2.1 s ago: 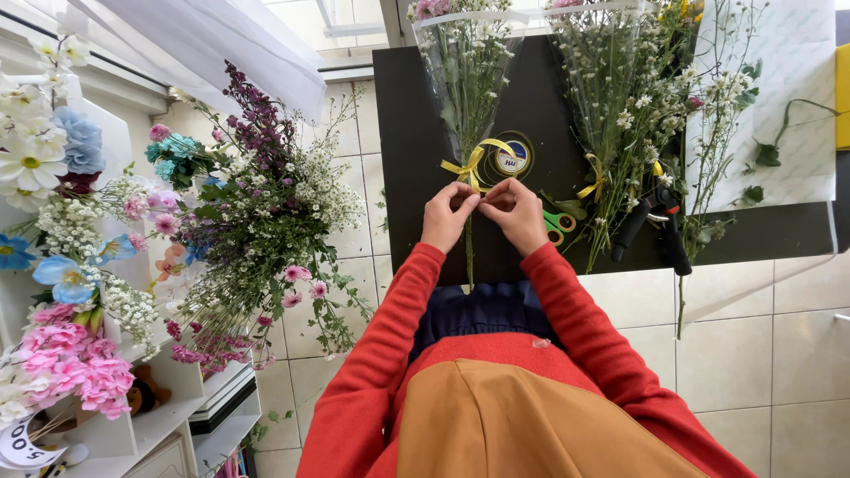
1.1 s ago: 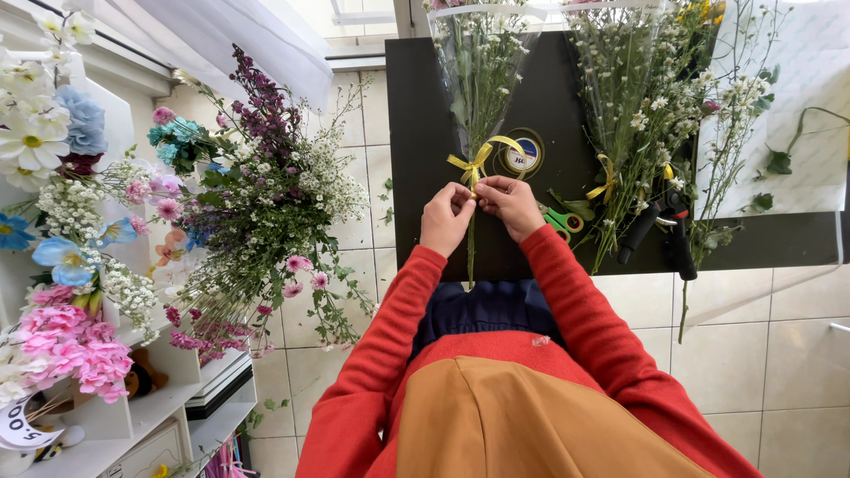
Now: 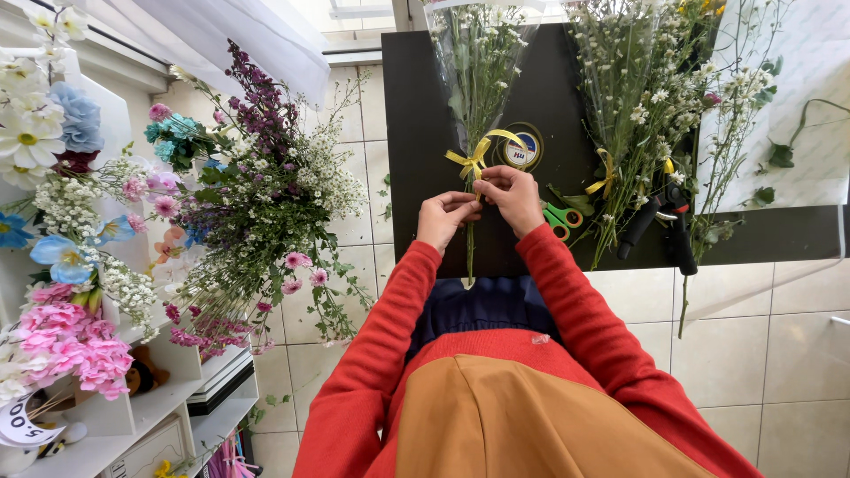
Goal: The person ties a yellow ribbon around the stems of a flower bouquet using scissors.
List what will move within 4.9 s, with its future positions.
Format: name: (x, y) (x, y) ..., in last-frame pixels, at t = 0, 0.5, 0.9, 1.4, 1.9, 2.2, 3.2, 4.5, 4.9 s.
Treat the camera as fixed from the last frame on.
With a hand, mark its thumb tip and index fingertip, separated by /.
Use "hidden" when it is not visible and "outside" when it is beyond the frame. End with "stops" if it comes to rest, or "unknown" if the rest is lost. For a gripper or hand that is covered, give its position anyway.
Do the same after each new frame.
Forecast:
left hand: (482, 204)/(478, 197) (487, 196)/(484, 193) (483, 195)/(486, 193) (483, 193)/(486, 190) (486, 195)/(489, 196) (479, 185)/(481, 179) (483, 186)/(484, 188) (491, 194)/(490, 194) (492, 190)/(490, 190)
right hand: (474, 183)/(478, 174) (475, 183)/(480, 170) (477, 181)/(480, 169) (501, 186)/(504, 181) (486, 181)/(480, 182) (484, 189)/(486, 184) (485, 199)/(481, 192) (492, 205)/(500, 189) (576, 239)/(579, 209)

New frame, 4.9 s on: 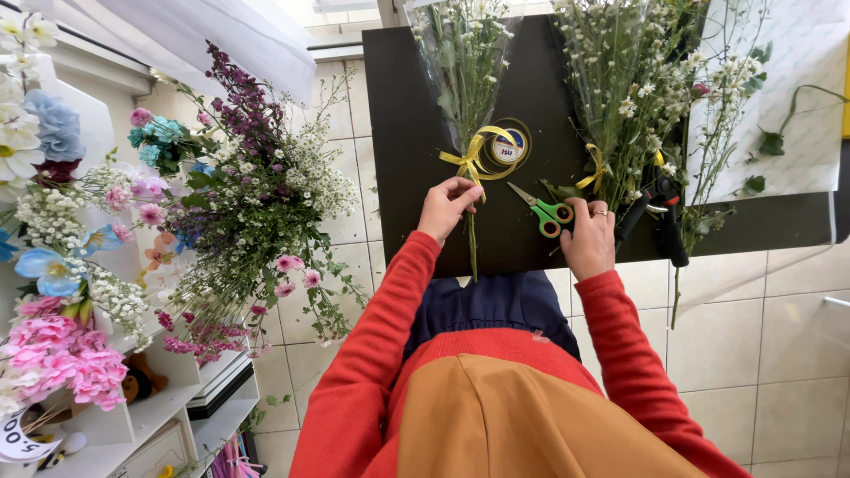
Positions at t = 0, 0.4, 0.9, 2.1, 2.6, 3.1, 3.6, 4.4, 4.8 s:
green-handled scissors: (542, 210) (540, 207) (535, 198) (507, 228) (489, 223) stops
right hand: (568, 234)/(570, 204) (560, 233)/(571, 203) (530, 221)/(555, 198) (495, 254)/(496, 230) (468, 239)/(483, 231) (467, 234)/(484, 224) (468, 232)/(484, 223) (474, 235)/(484, 231) (474, 235)/(484, 235)

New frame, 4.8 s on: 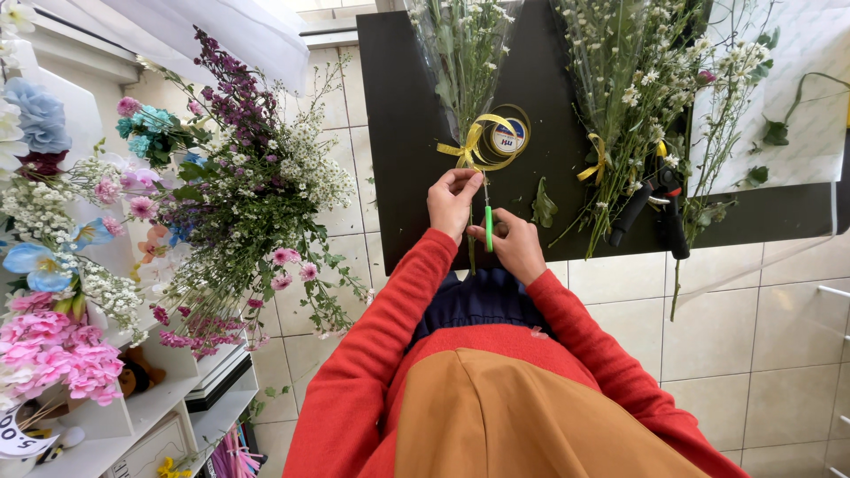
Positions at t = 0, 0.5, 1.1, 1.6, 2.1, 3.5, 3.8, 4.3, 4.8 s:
green-handled scissors: (487, 214) (535, 213) (539, 197) (531, 193) (502, 186) (465, 135) (468, 134) (479, 143) (519, 192)
left hand: (482, 174)/(478, 171) (472, 173)/(478, 171) (445, 170)/(440, 144) (445, 163)/(441, 157) (461, 179)/(448, 142) (464, 184)/(459, 166) (465, 170)/(456, 158) (455, 171)/(452, 167) (468, 183)/(458, 175)
right hand: (472, 229)/(482, 228) (520, 234)/(542, 221) (516, 218)/(545, 201) (509, 214)/(530, 197) (475, 200)/(490, 182) (461, 155)/(476, 125) (463, 156)/(477, 126) (461, 158)/(485, 127) (488, 204)/(513, 181)

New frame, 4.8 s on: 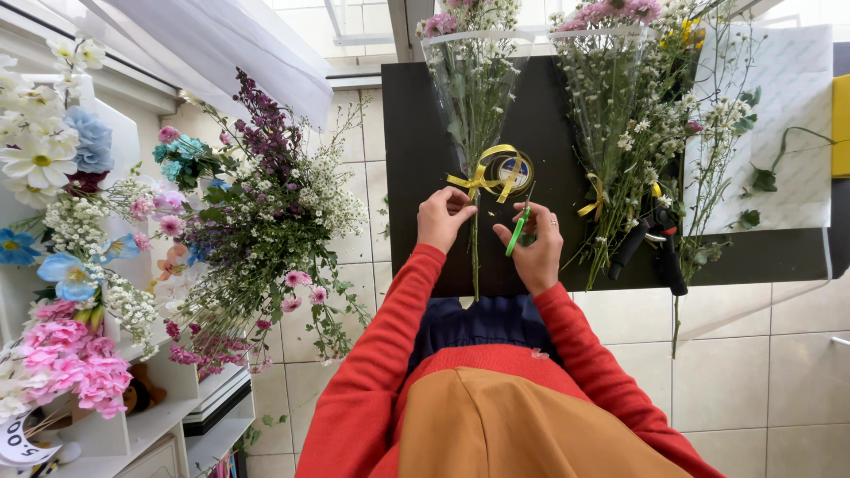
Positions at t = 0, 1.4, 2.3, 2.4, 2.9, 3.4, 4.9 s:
green-handled scissors: (523, 218) (504, 225) (489, 240) (489, 237) (488, 230) stops
left hand: (476, 209)/(467, 202) (469, 204)/(470, 199) (490, 196)/(485, 195) (488, 195)/(484, 195) (484, 193)/(482, 195) stops
right hand: (494, 228)/(518, 207) (480, 244)/(496, 224) (468, 249)/(474, 249) (468, 246)/(474, 246) (465, 242)/(469, 240) (467, 241)/(472, 240) (473, 245)/(483, 248)

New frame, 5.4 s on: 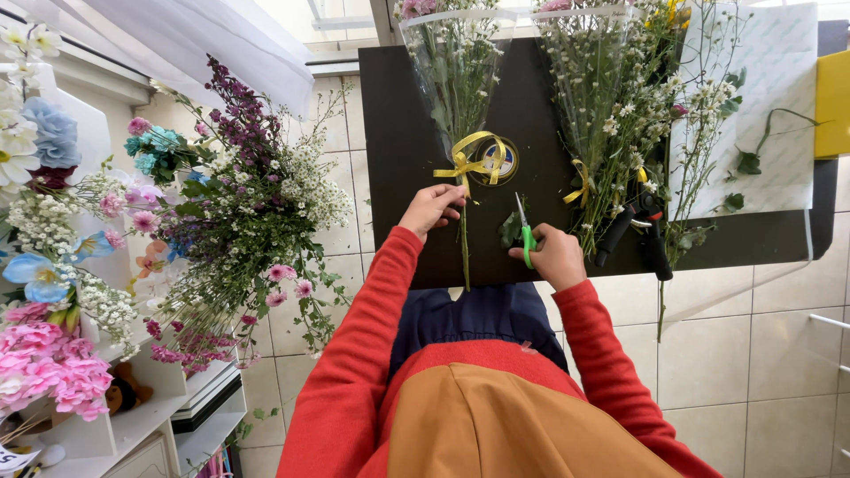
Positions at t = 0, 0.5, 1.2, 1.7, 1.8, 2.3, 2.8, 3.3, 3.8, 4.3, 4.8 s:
cellophane-wrapped bouquet with yellow ribbon: (453, 85) (456, 81) (458, 76) (448, 50) (448, 35) (464, 43) (386, 35) (472, 22) (587, 5) (661, 12) (689, 1)
green-handled scissors: (526, 231) (530, 207) (531, 187) (525, 188) (526, 193) (537, 203) stops
roll of yellow ribbon: (498, 159) (498, 159) (498, 159) (498, 159) (498, 159) (478, 156) (479, 147) (608, 136) (727, 162) (772, 165) (772, 165)
left hand: (465, 188)/(467, 193) (460, 202)/(445, 200) (472, 195)/(470, 192) (441, 191)/(447, 181) (440, 193)/(442, 180) (445, 204)/(446, 190) (414, 204)/(421, 195) (462, 204)/(471, 196) (546, 205)/(555, 192) (571, 221)/(581, 212) (559, 224)/(559, 213)
right hand: (513, 255)/(530, 242) (537, 229)/(550, 210) (543, 210)/(547, 196) (540, 211)/(546, 208) (540, 198)/(545, 192) (519, 126)/(510, 127) (464, 167)/(467, 111) (578, 152)/(588, 113) (698, 173)/(718, 146) (739, 113)/(665, 54) outside

